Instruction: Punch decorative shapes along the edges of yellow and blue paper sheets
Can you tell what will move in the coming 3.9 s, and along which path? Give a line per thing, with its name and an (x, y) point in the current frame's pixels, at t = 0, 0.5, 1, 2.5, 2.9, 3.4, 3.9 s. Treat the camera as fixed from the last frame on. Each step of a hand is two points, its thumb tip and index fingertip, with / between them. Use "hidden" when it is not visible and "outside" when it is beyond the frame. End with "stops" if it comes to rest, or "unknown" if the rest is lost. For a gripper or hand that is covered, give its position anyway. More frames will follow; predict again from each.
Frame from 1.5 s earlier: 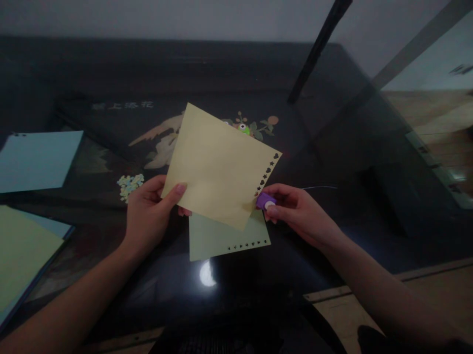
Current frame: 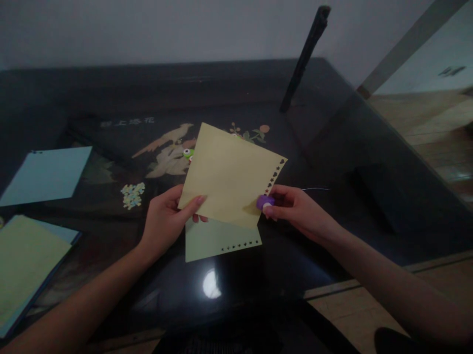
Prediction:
left hand: (207, 198)/(204, 198) (214, 193)/(211, 190) stops

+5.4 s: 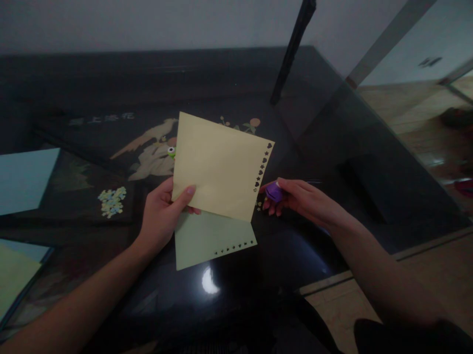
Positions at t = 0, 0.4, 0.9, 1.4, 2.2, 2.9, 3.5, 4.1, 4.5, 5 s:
yellow paper sheet with punched edge: (220, 167) (220, 167) (221, 168) (226, 177) (234, 198) (238, 202) (232, 199) (264, 215) (320, 200) (306, 197)
purple craft punch: (274, 193) (270, 203) (275, 190) (289, 168) (260, 128) (257, 128) stops
left hand: (195, 188)/(195, 185) (196, 188)/(196, 185) (196, 188)/(197, 186) (202, 190)/(200, 187) (205, 198)/(206, 198) (207, 203)/(208, 200) (207, 197)/(206, 190) (216, 189)/(214, 182) (271, 169)/(271, 161) (269, 173)/(272, 163)
right hand: (274, 180)/(263, 196) (266, 204)/(261, 204) (271, 196)/(264, 184) (281, 175)/(282, 160) (257, 133)/(256, 125) (255, 135)/(253, 128) (244, 156)/(244, 160) (279, 183)/(273, 169) (329, 177)/(324, 164) (316, 182)/(314, 165)

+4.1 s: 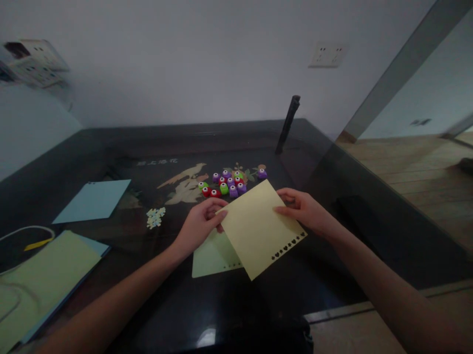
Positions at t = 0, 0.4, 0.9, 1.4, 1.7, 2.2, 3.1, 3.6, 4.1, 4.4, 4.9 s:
yellow paper sheet with punched edge: (260, 226) (305, 223) (299, 223) (298, 222) (290, 225) stops
pale green paper sheet with punched edge: (216, 254) (216, 254) (216, 254) (216, 254) (216, 254) (216, 254) (216, 254) (220, 237) (221, 239) (218, 229) (219, 229)
left hand: (230, 211)/(229, 207) (271, 201)/(272, 195) (271, 206)/(274, 198) (270, 206)/(270, 200) (282, 200)/(279, 197) (205, 209)/(208, 207) (208, 227)/(207, 209) (208, 227)/(207, 214) (208, 227)/(206, 223) (205, 220)/(199, 215) (206, 219)/(207, 221)
right hand: (274, 210)/(271, 201) (317, 210)/(315, 200) (311, 216)/(309, 202) (311, 217)/(308, 207) (314, 213)/(311, 210) (270, 200)/(268, 204) (239, 222)/(239, 203) (240, 223)/(241, 207) (240, 219)/(244, 215) (240, 219)/(238, 215) (238, 219)/(238, 217)

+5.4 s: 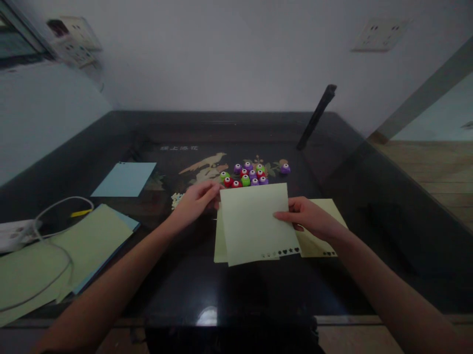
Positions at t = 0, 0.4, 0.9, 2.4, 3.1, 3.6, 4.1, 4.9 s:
pale green paper sheet with punched edge: (258, 222) (290, 200) (295, 190) (319, 174) (321, 170) (313, 175) (312, 178) (309, 179)
red craft punch: (237, 183) (237, 183) (239, 186) (283, 211) stops
left hand: (222, 187)/(225, 192) (242, 186)/(238, 180) (241, 190)/(240, 184) (290, 213)/(281, 211) (291, 214)/(286, 209) (289, 214)/(282, 213) (288, 213)/(284, 213) (288, 212)/(281, 216)
right hand: (274, 215)/(274, 218) (302, 202)/(303, 205) (308, 197)/(308, 200) (326, 189)/(328, 189) (326, 190)/(329, 190) (320, 195)/(322, 193) (318, 194)/(320, 195) (316, 195)/(317, 195)

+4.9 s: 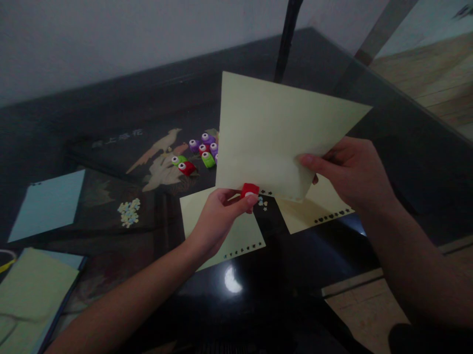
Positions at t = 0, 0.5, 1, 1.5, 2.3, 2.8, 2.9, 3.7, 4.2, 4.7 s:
left hand: (261, 195)/(254, 200) (260, 194)/(255, 196) (258, 193)/(257, 191) stops
right hand: (295, 160)/(296, 158) (294, 159)/(295, 157) (295, 159)/(296, 158) (295, 159)/(298, 162) (294, 160)/(297, 164) (291, 162)/(298, 167) (291, 162)/(298, 167) (291, 163)/(299, 169) stops

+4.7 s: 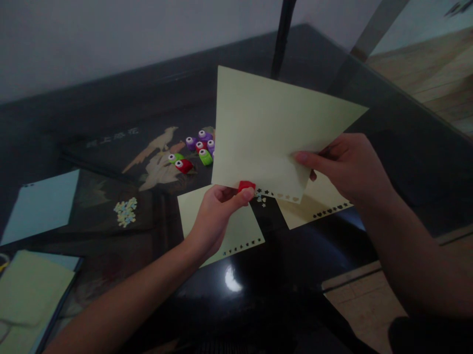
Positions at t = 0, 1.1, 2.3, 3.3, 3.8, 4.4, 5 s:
red craft punch: (247, 189) (256, 187) (255, 186) (256, 188) (259, 187) stops
left hand: (255, 190)/(251, 188) (265, 185)/(263, 189) (263, 184)/(260, 188) (265, 187)/(263, 190) (268, 188)/(264, 186) stops
right hand: (291, 158)/(298, 165) (298, 157)/(304, 162) (294, 159)/(308, 166) (294, 160)/(309, 166) (298, 156)/(309, 163) (299, 151)/(307, 158) (300, 148)/(301, 151)

